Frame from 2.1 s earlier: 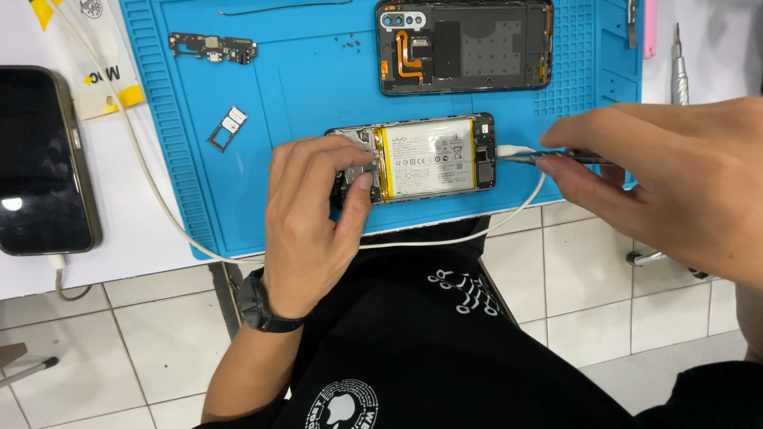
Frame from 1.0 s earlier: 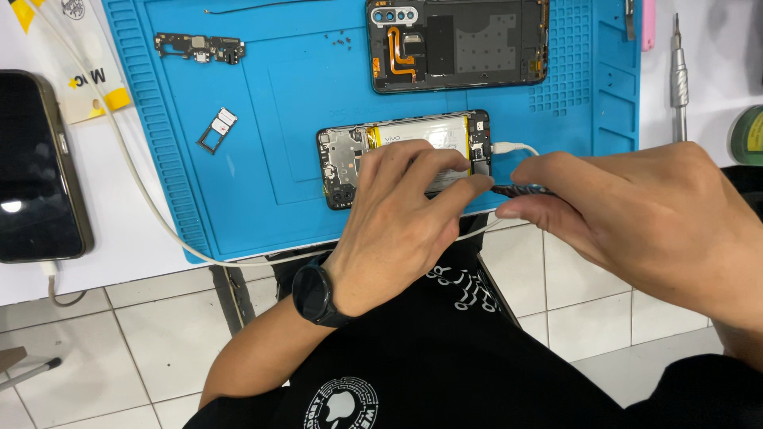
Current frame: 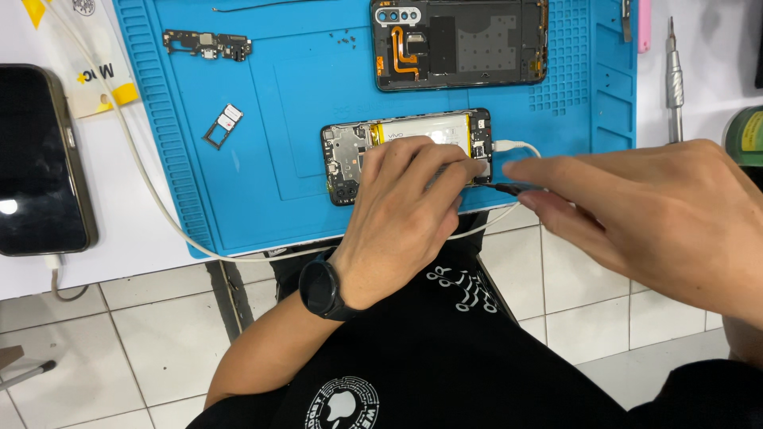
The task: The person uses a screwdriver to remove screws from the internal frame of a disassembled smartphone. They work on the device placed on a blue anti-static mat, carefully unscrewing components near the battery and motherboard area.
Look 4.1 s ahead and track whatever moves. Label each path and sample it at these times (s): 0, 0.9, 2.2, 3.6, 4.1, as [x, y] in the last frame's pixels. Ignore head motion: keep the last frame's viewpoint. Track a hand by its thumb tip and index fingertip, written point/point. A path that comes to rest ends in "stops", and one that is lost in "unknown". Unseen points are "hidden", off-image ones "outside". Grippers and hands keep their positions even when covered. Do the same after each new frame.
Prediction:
silver precision screwdriver with black cap: [539, 191] [562, 196] [483, 198] [364, 143] [360, 142]
left hand: [444, 193]/[477, 167] [461, 189]/[469, 175] [365, 210]/[362, 210] [343, 194]/[316, 151] [288, 200]/[302, 132]
right hand: [534, 201]/[518, 174] [527, 202]/[536, 182] [468, 223]/[476, 202] [345, 166]/[379, 148] [338, 174]/[406, 135]

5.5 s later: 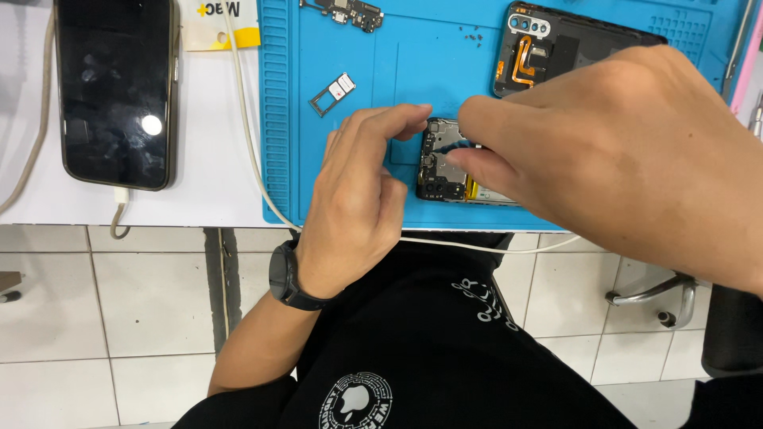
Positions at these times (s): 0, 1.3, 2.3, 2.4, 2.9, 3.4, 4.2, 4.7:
silver precision screwdriver with black cap: [467, 144] [691, 221] [686, 203] [682, 203] [681, 133] [688, 155] [682, 192] [681, 189]
left hand: [378, 188]/[423, 116] [477, 166]/[496, 142] [482, 169]/[500, 146] [481, 170]/[500, 148] [484, 172]/[501, 149] [531, 159]/[548, 135] [574, 158]/[567, 168] [567, 158]/[560, 162]
right hand: [458, 153]/[534, 159] [674, 222]/[670, 220] [663, 198]/[672, 197] [663, 198]/[669, 199] [670, 120]/[696, 124] [674, 142]/[703, 144] [662, 183]/[696, 187] [668, 184]/[707, 182]

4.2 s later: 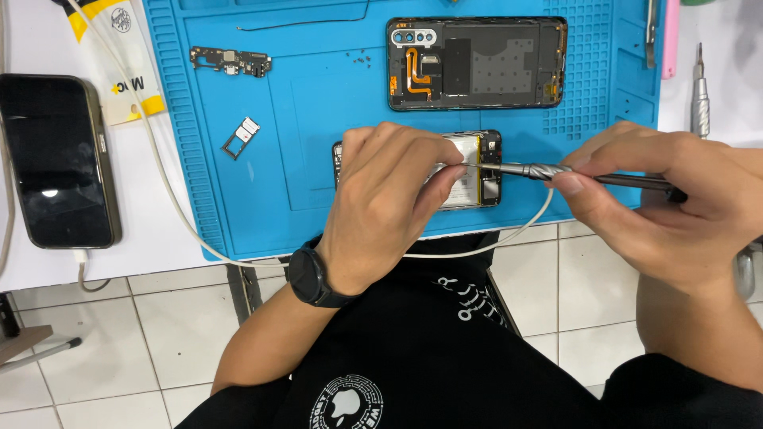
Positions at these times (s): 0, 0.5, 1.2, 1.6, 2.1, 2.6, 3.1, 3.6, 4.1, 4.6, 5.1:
silver precision screwdriver with black cap: [575, 176] [581, 171] [576, 171] [576, 177] [588, 183] [589, 177] [569, 166] [610, 186] [583, 221] [564, 220] [546, 223]
left hand: [460, 160]/[453, 170] [453, 161]/[445, 166] [447, 160]/[442, 167] [452, 166]/[444, 167] [462, 180]/[451, 180] [461, 188]/[452, 187] [465, 181]/[458, 184] [460, 171]/[470, 169] [499, 211]/[506, 217] [485, 214]/[492, 220] [483, 212]/[487, 212]
right hand: [553, 170]/[587, 169] [569, 168]/[603, 161] [571, 170]/[607, 164] [571, 176]/[608, 168] [582, 182]/[613, 174] [589, 180]/[610, 165] [570, 159]/[593, 146] [592, 192]/[630, 178] [560, 224]/[578, 217] [543, 214]/[561, 222] [505, 253]/[624, 265]

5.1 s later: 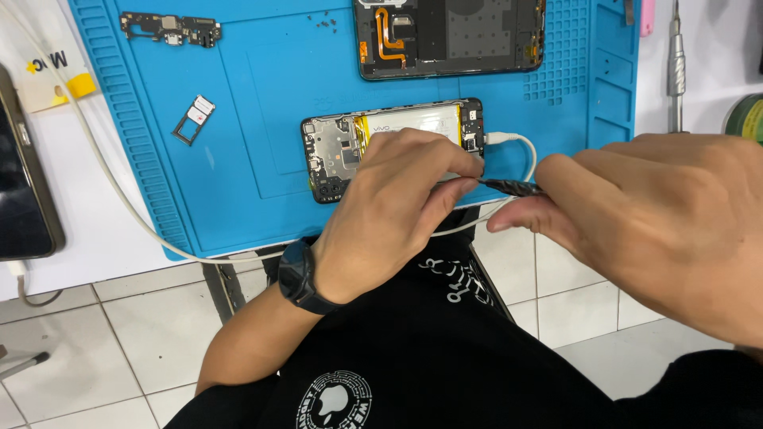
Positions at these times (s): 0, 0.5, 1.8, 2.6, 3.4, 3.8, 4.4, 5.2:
silver precision screwdriver with black cap: [534, 189] [536, 188] [547, 183] [550, 193] [548, 209] [549, 205] [578, 129] [553, 117]
left hand: [468, 183]/[472, 183] [444, 169]/[441, 177] [452, 177]/[440, 191] [455, 182]/[438, 195] [449, 186]/[439, 196] [453, 175]/[446, 187] [493, 170]/[503, 124] [442, 179]/[473, 161]
right hand: [493, 225]/[615, 227] [532, 184]/[551, 196] [513, 188]/[579, 200] [533, 212]/[546, 191] [529, 230]/[543, 211] [530, 221]/[542, 207] [553, 142]/[566, 121] [528, 145]/[590, 123]

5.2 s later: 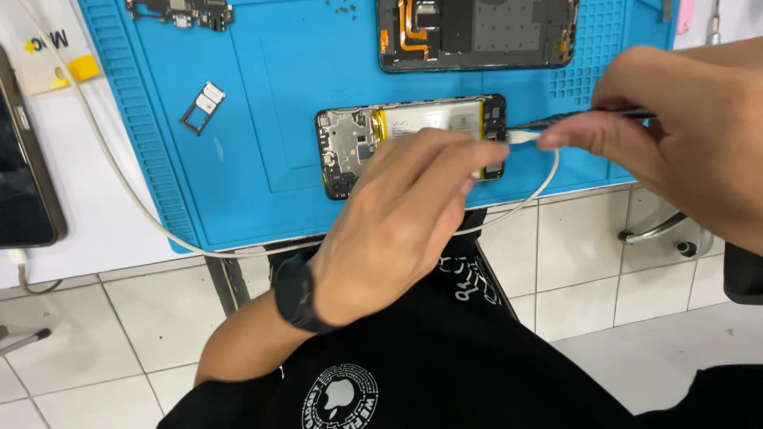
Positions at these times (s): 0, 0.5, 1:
silver precision screwdriver with black cap: [578, 118] [603, 118] hidden
left hand: [457, 182]/[493, 165] [385, 228]/[387, 223] [396, 252]/[391, 261]
right hand: [548, 147]/[618, 126] [594, 143]/[591, 109] unknown

